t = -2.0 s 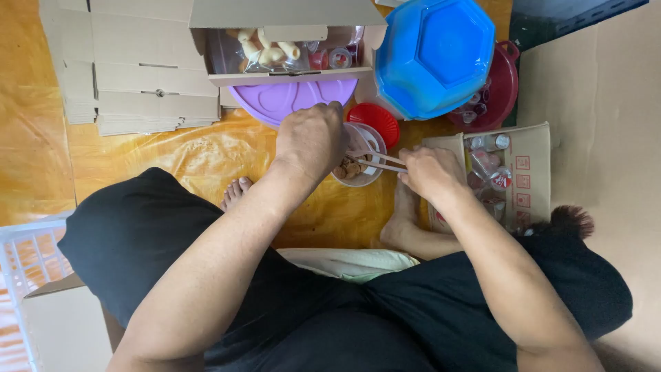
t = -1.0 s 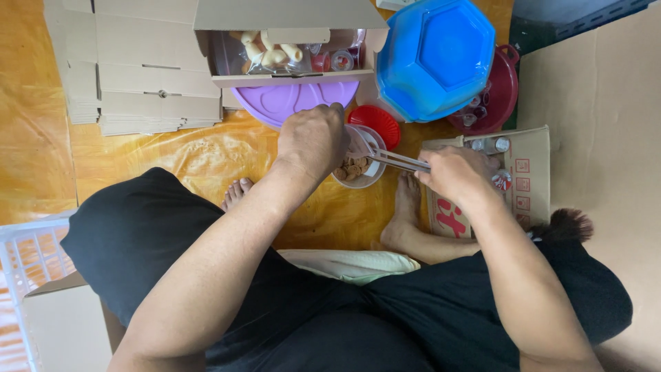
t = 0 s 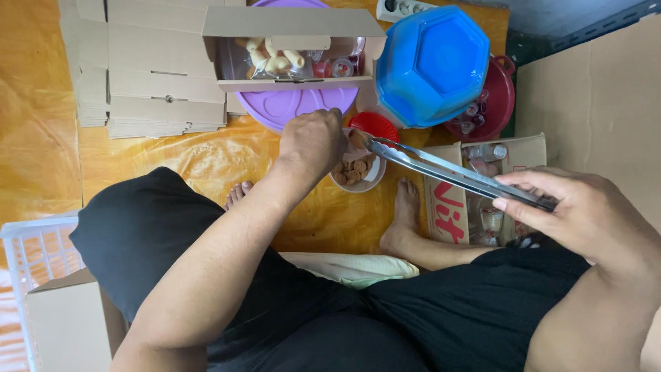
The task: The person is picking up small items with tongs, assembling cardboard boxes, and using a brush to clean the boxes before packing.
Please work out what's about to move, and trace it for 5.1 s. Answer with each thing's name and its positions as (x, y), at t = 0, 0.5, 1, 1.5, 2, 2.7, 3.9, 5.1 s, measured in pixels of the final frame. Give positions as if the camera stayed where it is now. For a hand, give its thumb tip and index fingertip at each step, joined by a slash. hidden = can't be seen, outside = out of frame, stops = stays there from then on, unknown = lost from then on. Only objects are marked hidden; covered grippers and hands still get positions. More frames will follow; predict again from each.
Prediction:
metal tongs: (460, 175) (461, 166) (461, 169) (438, 156) (438, 163) (435, 216) (402, 224) (406, 224)
round red lid: (375, 128) (375, 128) (375, 128) (375, 128) (372, 128) (367, 162) (357, 173) (357, 173)
left hand: (335, 129)/(327, 130) (344, 137)/(330, 129) (337, 131)/(326, 130) (338, 135)/(327, 128) (337, 134)/(327, 125) (325, 122)/(317, 123) (331, 131)/(322, 131) (342, 140)/(326, 137)
right hand: (506, 207)/(496, 184) (508, 203)/(504, 177) (486, 188)/(496, 179) (457, 172)/(463, 162) (463, 185)/(462, 168) (459, 245)/(464, 232) (419, 258)/(433, 242) (423, 260)/(438, 246)

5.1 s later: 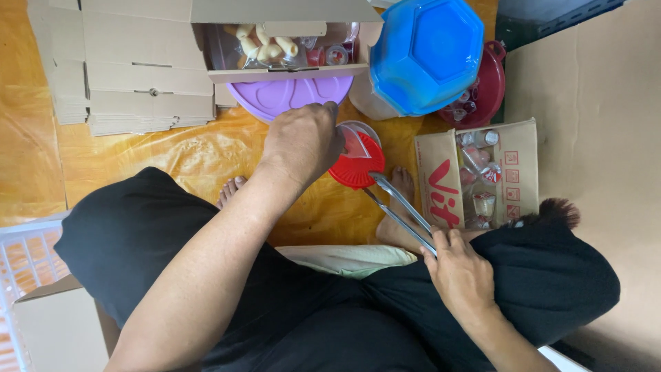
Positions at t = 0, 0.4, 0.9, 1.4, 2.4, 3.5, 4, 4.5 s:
metal tongs: (405, 214) (401, 212) (405, 214) (390, 198) (510, 161) (559, 163) stops
small clear plastic bag of cookies: (352, 145) (352, 146) (353, 145) (352, 139) (353, 141) (380, 142) (391, 127) (401, 131)
left hand: (339, 131)/(323, 128) (342, 133)/(323, 130) (332, 137)/(328, 124) (333, 129)/(324, 122) (333, 131)/(321, 131) (375, 130)/(358, 134) (380, 95)/(376, 92) (392, 120)/(381, 120)
right hand: (424, 249)/(437, 234) (421, 246)/(433, 230) (422, 248)/(436, 232) (410, 228)/(413, 215) (519, 180)/(521, 184) (406, 150)/(401, 146) (427, 114)/(418, 113) (417, 150)/(419, 111)

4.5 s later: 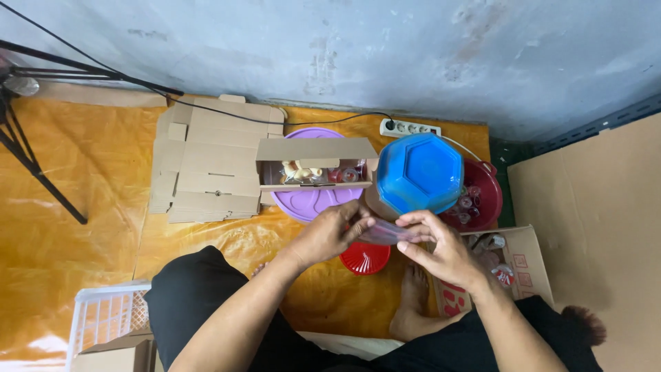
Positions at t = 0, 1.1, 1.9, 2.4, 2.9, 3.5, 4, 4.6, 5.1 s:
small clear plastic bag of cookies: (384, 232) (306, 187) (283, 181) (280, 177) hidden hidden hidden hidden hidden
left hand: (375, 225)/(369, 224) (218, 171)/(228, 176) (255, 189)/(256, 192) (307, 210)/(300, 184) (250, 155)/(247, 150) (263, 165)/(259, 151) (281, 181)/(262, 165) (294, 160)/(294, 152) (292, 157)/(293, 151)
right hand: (398, 247)/(400, 219) (320, 183)/(318, 187) (314, 167)/(317, 167) (325, 185)/(331, 171) (398, 166)/(395, 153) (381, 165)/(377, 152) (366, 174)/(375, 167) (370, 172)/(374, 157) (337, 185)/(332, 165)

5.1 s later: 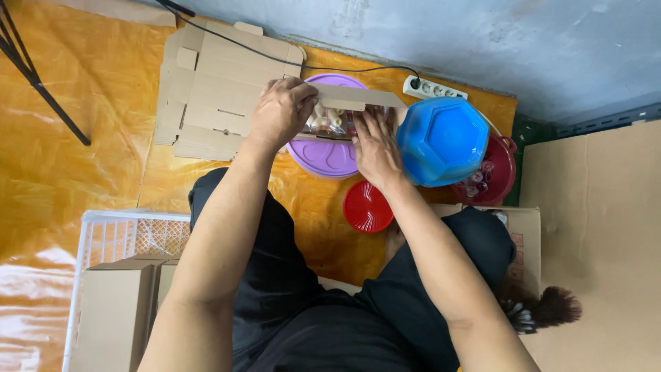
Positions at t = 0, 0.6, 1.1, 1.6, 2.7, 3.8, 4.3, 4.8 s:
left hand: (314, 103)/(316, 96) (313, 106)/(315, 100) (313, 106)/(314, 101) (311, 110)/(313, 104) (312, 110)/(315, 102) (311, 123)/(310, 113) (324, 135)/(318, 112) (322, 138)/(322, 115)
right hand: (356, 140)/(355, 118) (349, 131)/(355, 114) (355, 126)/(355, 115) (369, 136)/(371, 133) (348, 123)/(361, 115) (369, 144)/(372, 142) (374, 134)/(381, 118) (372, 136)/(380, 122)

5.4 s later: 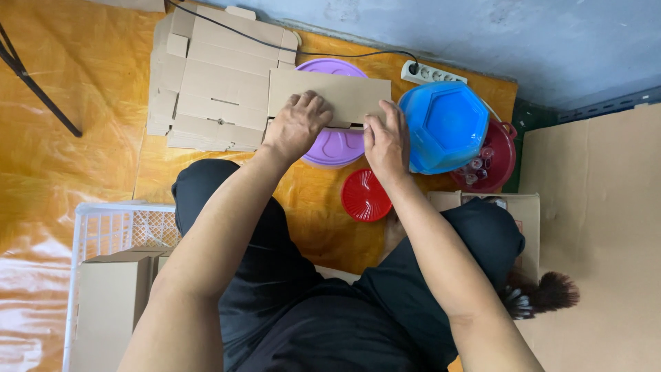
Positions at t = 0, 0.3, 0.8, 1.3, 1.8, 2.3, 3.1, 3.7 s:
assembled cardboard snack box: (329, 100) (330, 101) (329, 101) (330, 101) (333, 102) (336, 80) (323, 160) (64, 249)
left hand: (321, 123)/(324, 118) (320, 127)/(325, 124) (319, 129)/(327, 120) (321, 125)/(323, 117) (304, 108)/(274, 99) (287, 67)/(231, 75) (303, 184)/(267, 149) (65, 304)/outside
right hand: (366, 123)/(366, 120) (347, 132)/(353, 122) (346, 129)/(350, 126) (359, 110)/(391, 101) (365, 110)/(396, 103) (377, 95)/(393, 93) (348, 177)/(354, 147) (256, 229)/(247, 196)

